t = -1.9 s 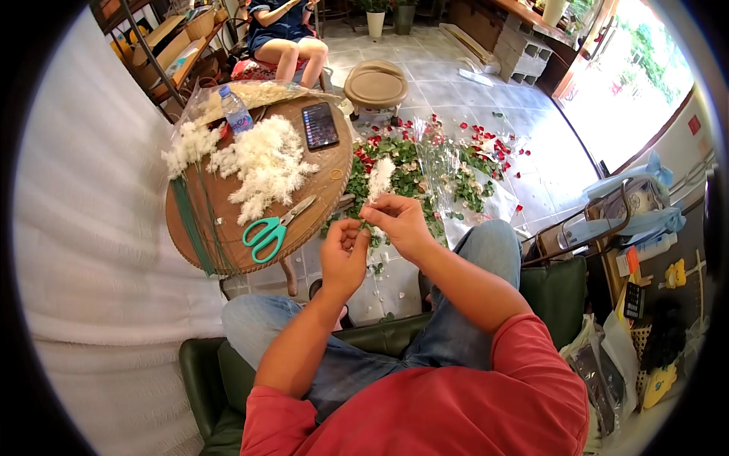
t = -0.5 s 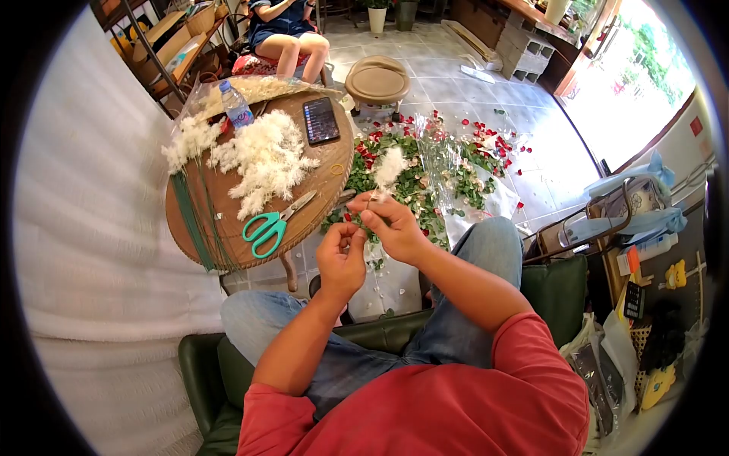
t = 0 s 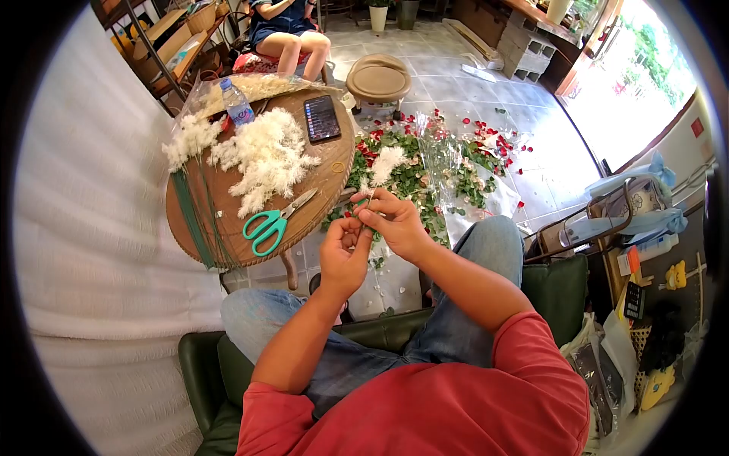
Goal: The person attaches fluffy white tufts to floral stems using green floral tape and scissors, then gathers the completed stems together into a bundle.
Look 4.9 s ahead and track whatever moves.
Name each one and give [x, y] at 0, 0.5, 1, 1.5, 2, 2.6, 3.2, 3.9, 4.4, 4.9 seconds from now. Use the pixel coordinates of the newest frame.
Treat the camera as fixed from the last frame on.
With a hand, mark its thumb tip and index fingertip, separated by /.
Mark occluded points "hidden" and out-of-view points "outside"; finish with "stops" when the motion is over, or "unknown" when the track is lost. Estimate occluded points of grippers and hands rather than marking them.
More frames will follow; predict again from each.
teal-handled scissors: [278, 219] [278, 219] [278, 219] [278, 219] [281, 218] [340, 246] [376, 258] [377, 258] [377, 257] [294, 207]
green floral tape roll: [362, 205] [368, 213] [372, 220] [372, 215] [392, 215] [415, 215] [419, 212] [411, 218] stops
fluffy white tuft on a stem: [384, 171] [365, 172] [369, 175] [365, 172] [381, 167] [412, 162] [417, 156] [404, 162] stops
left hand: [363, 227]/[363, 230] [359, 227]/[364, 234] [353, 225]/[350, 224] [353, 222]/[356, 222] [268, 237]/[262, 224] [347, 271]/[343, 262] [378, 283]/[378, 280] [382, 281]/[377, 284] [381, 282]/[376, 285] [293, 227]/[278, 219]
right hand: [363, 216]/[354, 214] [360, 219]/[354, 215] [359, 221]/[352, 213] [359, 215]/[355, 218] [377, 207]/[373, 211] [399, 196]/[390, 199] [405, 193]/[398, 201] [396, 200]/[386, 200] [397, 197]/[386, 202] [398, 198]/[387, 207]

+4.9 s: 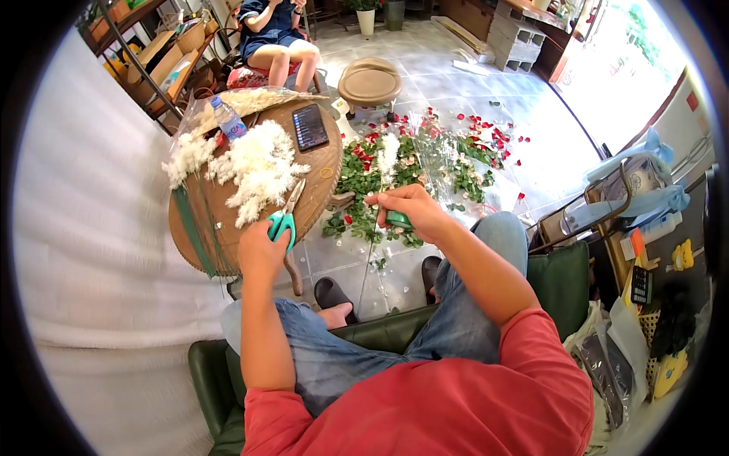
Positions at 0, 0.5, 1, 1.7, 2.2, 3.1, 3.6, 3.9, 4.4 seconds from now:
green floral tape roll: [398, 219] [396, 220] [399, 210] [424, 187] [439, 173] [369, 242] [367, 245] [367, 245] [369, 236]
fluffy white tuft on a stem: [387, 160] [395, 159] [376, 154] [446, 123] hidden hidden hidden hidden hidden
left hand: [285, 233]/[271, 226] [369, 251]/[363, 245] [363, 246]/[361, 251] [358, 247]/[357, 241] [316, 237]/[317, 234] [348, 249]/[346, 233] [356, 250]/[355, 235] [357, 247]/[358, 240] [356, 241]/[356, 237]
right hand: [380, 198]/[370, 208] [380, 198]/[367, 203] [378, 208]/[374, 211] [418, 159]/[412, 164] [437, 148]/[427, 152] [360, 232]/[353, 214] [360, 231]/[357, 209] [360, 234]/[353, 212] [354, 236]/[350, 217]

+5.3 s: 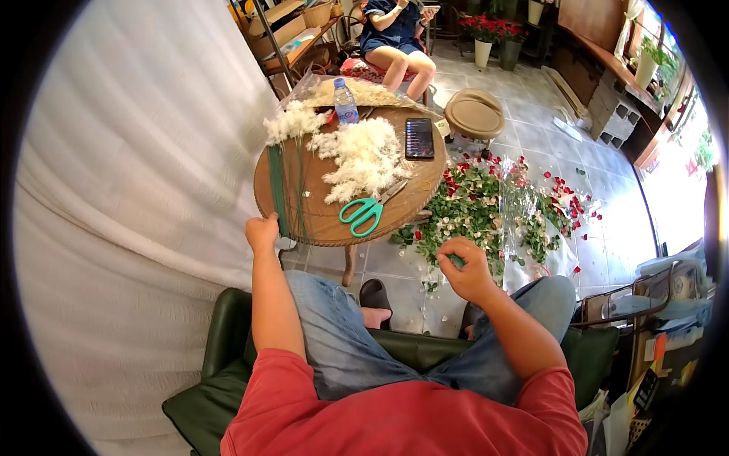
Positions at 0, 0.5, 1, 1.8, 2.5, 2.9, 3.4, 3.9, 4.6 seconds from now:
green floral tape roll: [453, 262] [459, 265] [458, 261] [476, 244] [467, 248] [441, 272] [426, 278] [459, 237] [464, 242]
fluffy white tuft sprig: hidden hidden hidden hidden [395, 98] [394, 152] [392, 169] [455, 191] [469, 201]
left hand: [272, 216]/[269, 225] [276, 221]/[274, 229] [283, 232]/[285, 236] [412, 173]/[407, 175] [389, 120]/[390, 121] [391, 180]/[394, 180] [403, 205]/[405, 200] [434, 225]/[434, 222] [442, 240]/[445, 237]
right hand: [442, 257]/[444, 255] [450, 262]/[451, 259] [451, 247]/[451, 249] [462, 242]/[469, 242] [459, 251]/[461, 247] [432, 278]/[436, 273] [416, 283]/[420, 279] [448, 234]/[447, 233] [450, 236]/[453, 239]

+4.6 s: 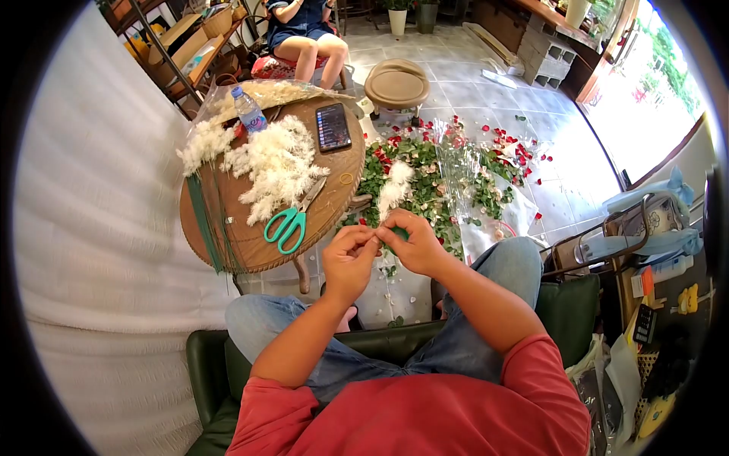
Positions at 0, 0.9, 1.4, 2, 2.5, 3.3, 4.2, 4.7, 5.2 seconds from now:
green floral tape roll: [398, 235] [391, 254] [389, 252] [390, 245] [388, 235] [389, 242] hidden hidden [394, 225]
fluffy white tuft sprig: [394, 188] [402, 193] [395, 192] [402, 194] [378, 178] [377, 176] [425, 195] [413, 180] [399, 165]
thin green floral wire: hidden hidden hidden [350, 296] [353, 292] [359, 284] [379, 230] stops
right hand: [380, 233]/[385, 234] [379, 229]/[380, 234] [376, 235]/[372, 230] [379, 230]/[373, 229] [375, 239]/[376, 217] [377, 225]/[371, 223] [385, 214]/[381, 212] [387, 215]/[372, 208] [390, 209]/[372, 204]

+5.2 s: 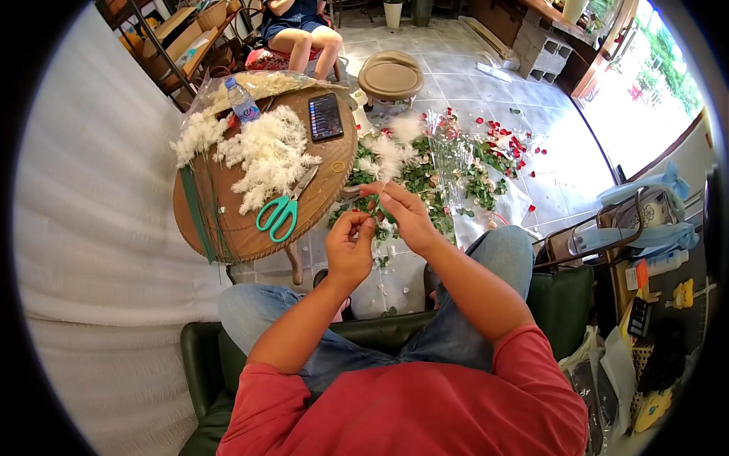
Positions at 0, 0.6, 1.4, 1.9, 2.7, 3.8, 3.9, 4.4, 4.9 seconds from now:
green floral tape roll: [385, 212] [382, 212] hidden hidden [396, 188] [389, 197] [387, 197] [372, 200] hidden
fluffy white tuft sprig: [391, 152] [392, 149] [391, 161] [411, 148] [403, 148] [373, 140] [392, 155] [404, 154] [380, 146]
left hand: [372, 222]/[370, 219] [368, 216]/[375, 221] [365, 215]/[373, 224] [376, 210]/[375, 213] [364, 195]/[369, 207] [368, 200]/[370, 204] [368, 203]/[369, 204] [362, 203]/[366, 215] [368, 202]/[371, 212]
right hand: [381, 195]/[364, 191] [378, 201]/[365, 201] [373, 205]/[361, 195] [379, 191]/[378, 189] [380, 185]/[377, 173] [373, 195]/[369, 184] [374, 197]/[369, 186] [374, 197]/[363, 196] [376, 200]/[374, 195]

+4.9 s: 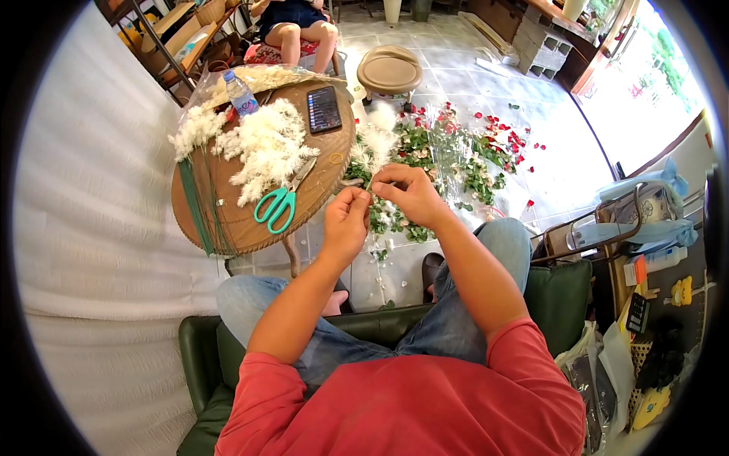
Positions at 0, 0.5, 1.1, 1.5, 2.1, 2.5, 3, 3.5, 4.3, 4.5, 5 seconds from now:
teal-handled scissors: [286, 194] [286, 194] [293, 204] [344, 230] [367, 233] [365, 235] [366, 234] [367, 233] [361, 232] [362, 234] [291, 195]
fluffy white tuft sprig: [378, 137] [382, 143] [392, 143] [398, 129] [419, 127] [414, 127] [407, 130] [413, 132] [433, 156] [436, 154] [423, 151]
thin green floral wire: hidden [356, 228] [365, 244] [374, 242] [380, 233] [379, 233] [377, 237] hidden hidden hidden [367, 237]
left hand: [366, 193]/[369, 203] [358, 197]/[352, 190] [285, 228]/[275, 214] [344, 247]/[343, 243] [371, 254]/[367, 255] [368, 256]/[365, 255] [370, 253]/[365, 256] [372, 251]/[367, 254] [363, 251]/[358, 249] [364, 257]/[358, 254] [286, 210]/[274, 206]
right hand: [374, 191]/[372, 186] [378, 188]/[375, 186] [389, 185]/[383, 185] [401, 171]/[395, 171] [410, 168]/[403, 168] [409, 169]/[401, 169] [404, 171]/[399, 170] [403, 169]/[398, 172] [405, 172]/[400, 174] [407, 170]/[403, 169] [397, 181]/[395, 181]

